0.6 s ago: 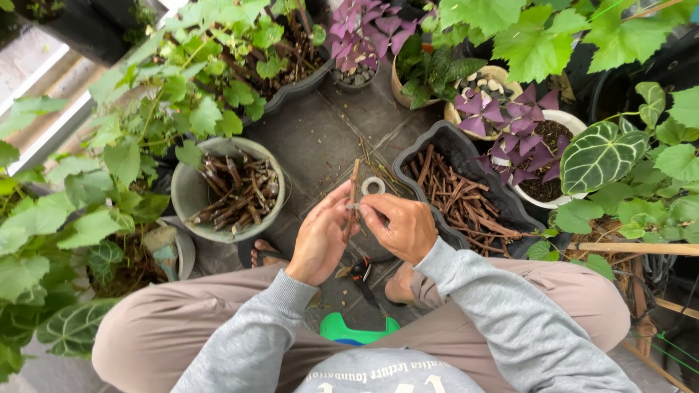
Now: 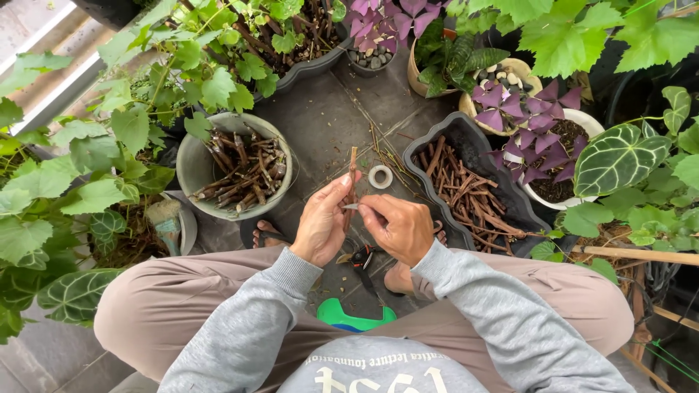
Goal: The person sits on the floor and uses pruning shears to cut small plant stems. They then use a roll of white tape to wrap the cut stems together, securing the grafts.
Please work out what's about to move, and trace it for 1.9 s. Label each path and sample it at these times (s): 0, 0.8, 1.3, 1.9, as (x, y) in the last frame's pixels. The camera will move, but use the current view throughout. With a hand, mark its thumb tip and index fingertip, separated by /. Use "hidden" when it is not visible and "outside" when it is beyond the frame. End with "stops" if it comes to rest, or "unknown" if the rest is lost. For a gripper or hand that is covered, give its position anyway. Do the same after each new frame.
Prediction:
left hand: (350, 178)/(357, 168) (350, 176)/(356, 166) (339, 171)/(343, 158) (356, 187)/(345, 178)
right hand: (364, 207)/(359, 207) (363, 207)/(361, 209) (369, 196)/(362, 195) (392, 175)/(390, 180)

